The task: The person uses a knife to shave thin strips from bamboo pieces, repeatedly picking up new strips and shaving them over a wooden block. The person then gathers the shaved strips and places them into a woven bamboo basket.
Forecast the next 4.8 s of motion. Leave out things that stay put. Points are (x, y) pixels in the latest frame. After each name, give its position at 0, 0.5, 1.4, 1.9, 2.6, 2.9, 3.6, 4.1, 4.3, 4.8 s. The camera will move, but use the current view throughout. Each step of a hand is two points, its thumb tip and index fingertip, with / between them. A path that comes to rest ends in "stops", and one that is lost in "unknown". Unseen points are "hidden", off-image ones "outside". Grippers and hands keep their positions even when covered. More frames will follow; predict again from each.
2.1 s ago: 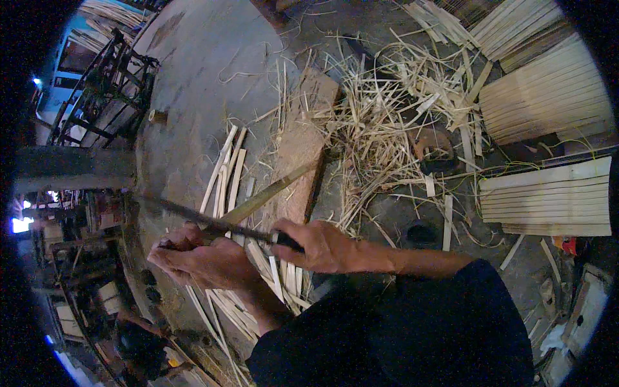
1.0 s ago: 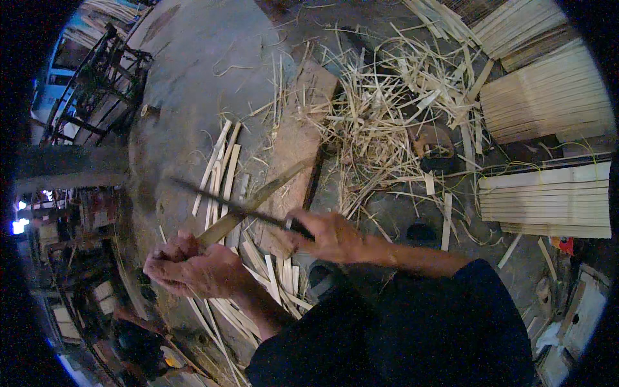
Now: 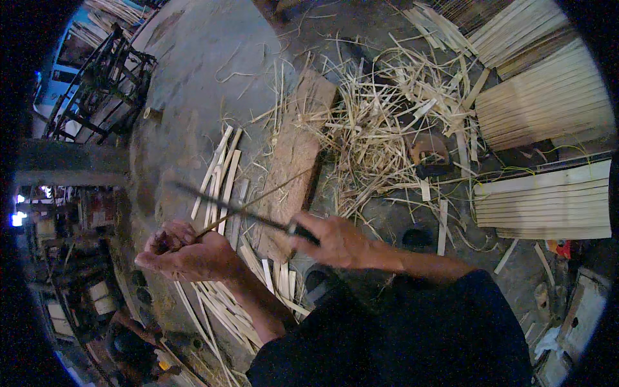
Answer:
long knife with black handle: (250, 215) (318, 184) (285, 163) (286, 188) (294, 197) (344, 126) (338, 186) (332, 189) (318, 199) (304, 191)
flat bamboo strip: (242, 208) (204, 203) (251, 254) (249, 243) (265, 251) (263, 294) (278, 278) stops
flat bamboo strip: hidden hidden hidden hidden hidden hidden (191, 198) (120, 251) (92, 243) (218, 210)
pale bamboo strip: hidden hidden hidden hidden hidden hidden hidden (199, 184) (236, 191) (236, 191)
left hand: (136, 262)/(164, 240) (230, 188)/(225, 186) (287, 265)/(289, 252) (281, 252)/(286, 252) (297, 266)/(296, 272) (283, 306)/(279, 305) (191, 199)/(188, 196) (118, 207)/(108, 206) (72, 231)/(75, 220) (165, 219)/(177, 208)
right hand: (296, 238)/(303, 220) (333, 206)/(338, 195) (327, 175)/(336, 160) (333, 195)/(340, 182) (340, 193)/(341, 176) (376, 155)/(383, 137) (358, 217)/(365, 206) (351, 215)/(354, 207) (346, 224)/(351, 210) (337, 225)/(339, 206)

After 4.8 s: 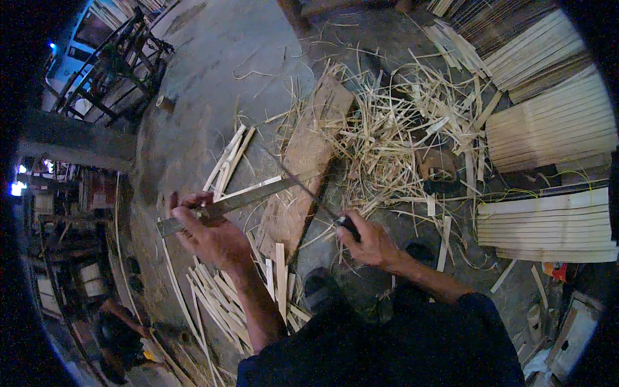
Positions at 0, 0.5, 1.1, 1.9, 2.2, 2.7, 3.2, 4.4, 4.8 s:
long knife with black handle: (311, 195) (320, 191) (333, 188) (265, 202) (336, 188) (330, 179) (331, 189) (300, 185) (309, 179)
flat bamboo strip: (227, 205) (241, 210) (245, 197) (232, 188) (232, 187) (223, 184) (217, 185) (247, 206) (245, 201)
left hand: (172, 209)/(185, 198) (164, 228)/(193, 229) (166, 214)/(189, 205) (168, 198)/(168, 188) (175, 196)/(165, 192) (202, 179)/(196, 171) (204, 179)/(207, 178) (179, 219)/(196, 211) (178, 218)/(197, 211)
right hand: (341, 232)/(344, 214) (336, 221)/(345, 212) (353, 214)/(360, 208) (300, 237)/(304, 219) (339, 213)/(348, 207) (351, 206)/(350, 213) (347, 219)/(348, 213) (323, 214)/(328, 200) (325, 204)/(335, 200)

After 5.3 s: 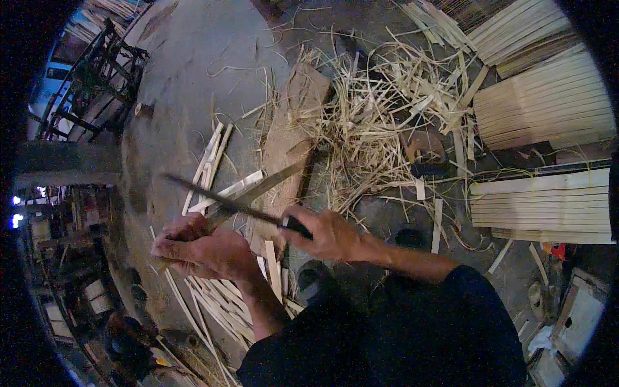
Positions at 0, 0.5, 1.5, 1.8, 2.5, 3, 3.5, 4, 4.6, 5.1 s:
long knife with black handle: (242, 208) (285, 184) (279, 182) (333, 175) (367, 140) (318, 164) (241, 211) (286, 185) (245, 212) (319, 176)
flat bamboo strip: (232, 207) (234, 203) (216, 190) (176, 251) (245, 297) hidden hidden hidden hidden hidden
pale bamboo strip: (227, 192) (227, 192) (227, 192) (227, 192) (187, 185) (194, 200) (222, 211) (218, 213) (215, 213) (204, 201)
left hand: (156, 244)/(183, 236) (155, 229)/(173, 227) (144, 219)/(160, 208) (136, 245)/(153, 247) (203, 176)/(201, 170) (169, 194)/(161, 191) (166, 224)/(184, 217) (166, 223)/(181, 211) (174, 224)/(186, 218) (148, 221)/(165, 200)
right hand: (286, 238)/(292, 214) (303, 218)/(310, 201) (318, 206)/(327, 194) (339, 188)/(345, 181) (386, 176)/(386, 181) (342, 200)/(345, 192) (280, 238)/(281, 218) (313, 221)/(319, 203) (296, 239)/(297, 217) (334, 200)/(343, 191)

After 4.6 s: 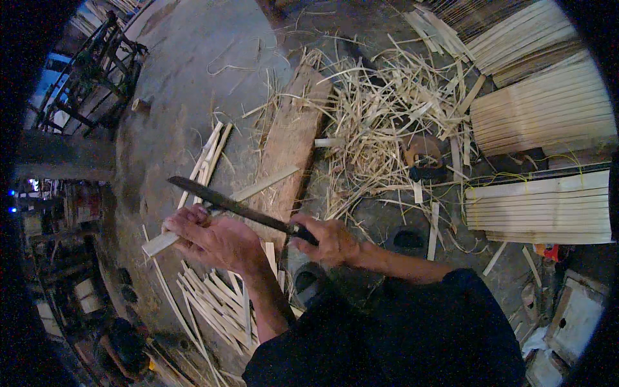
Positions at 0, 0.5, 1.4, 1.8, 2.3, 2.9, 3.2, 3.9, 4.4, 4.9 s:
long knife with black handle: (244, 211) (317, 177) (309, 177) (314, 175) (313, 171) (247, 205) (246, 206) (285, 184) (264, 194) (254, 192)
pale bamboo strip: (222, 206) (212, 191) (210, 188) (180, 197) (214, 183) (231, 205) (231, 213) (229, 203) (232, 209) (229, 214)
left hand: (172, 220)/(185, 214) (147, 216)/(165, 195) (181, 200)/(181, 193) (163, 192)/(159, 178) (191, 185)/(193, 183) (176, 216)/(192, 211) (191, 217)/(196, 208) (183, 215)/(193, 205) (208, 213)/(200, 215) (209, 219)/(178, 221)
right hand: (295, 239)/(296, 217) (332, 201)/(341, 193) (331, 207)/(335, 204) (333, 199)/(334, 202) (335, 198)/(336, 198) (294, 235)/(295, 213) (302, 227)/(304, 204) (306, 204)/(311, 193) (294, 218)/(299, 200) (300, 211)/(304, 196)

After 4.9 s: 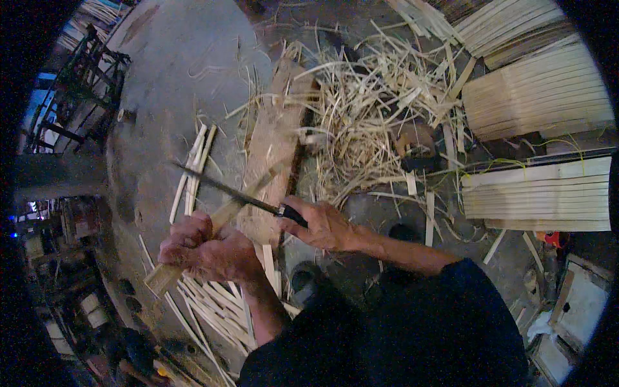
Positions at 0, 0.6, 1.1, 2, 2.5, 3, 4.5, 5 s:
long knife with black handle: (242, 196) (290, 179) (302, 166) (311, 192) (395, 94) (309, 172) (202, 233) (226, 217)
pale bamboo strip: (221, 219) (200, 201) (247, 307) stops
wide pale bamboo strip: hidden hidden (183, 203) (199, 192) (195, 196) (195, 194) (215, 217) (215, 208)
left hand: (199, 227)/(169, 231) (150, 240)/(164, 214) (186, 257)/(190, 261) (204, 246)/(197, 242) (206, 248)/(204, 250) (213, 246)/(204, 245) (139, 264)/(153, 252) (164, 236)/(146, 238)
right hand: (289, 213)/(294, 196) (302, 205)/(311, 191) (323, 190)/(331, 182) (319, 213)/(321, 202) (395, 116)/(388, 132) (334, 200)/(337, 199) (263, 263)/(263, 237) (279, 237)/(280, 212)

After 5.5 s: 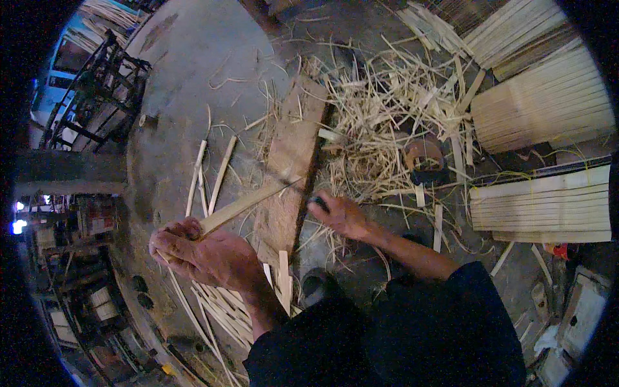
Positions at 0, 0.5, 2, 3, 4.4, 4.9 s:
long knife with black handle: (288, 184) (261, 208) (287, 182) (350, 109) (328, 185) (312, 206)
wide pale bamboo strip: (232, 210) (228, 218) (247, 231) (277, 267) (260, 302) hidden
narrow bamboo strip: (202, 192) (202, 192) (202, 192) (202, 192) (189, 234) (215, 228)
left hand: (181, 231)/(169, 226) (154, 255)/(173, 244) (249, 225)/(253, 220) (283, 284)/(284, 271) (188, 270)/(189, 269) (138, 269)/(156, 256)
right hand: (306, 216)/(313, 207) (293, 229)/(298, 215) (331, 203)/(333, 184) (353, 136)/(361, 127) (352, 219)/(362, 204) (325, 234)/(332, 218)

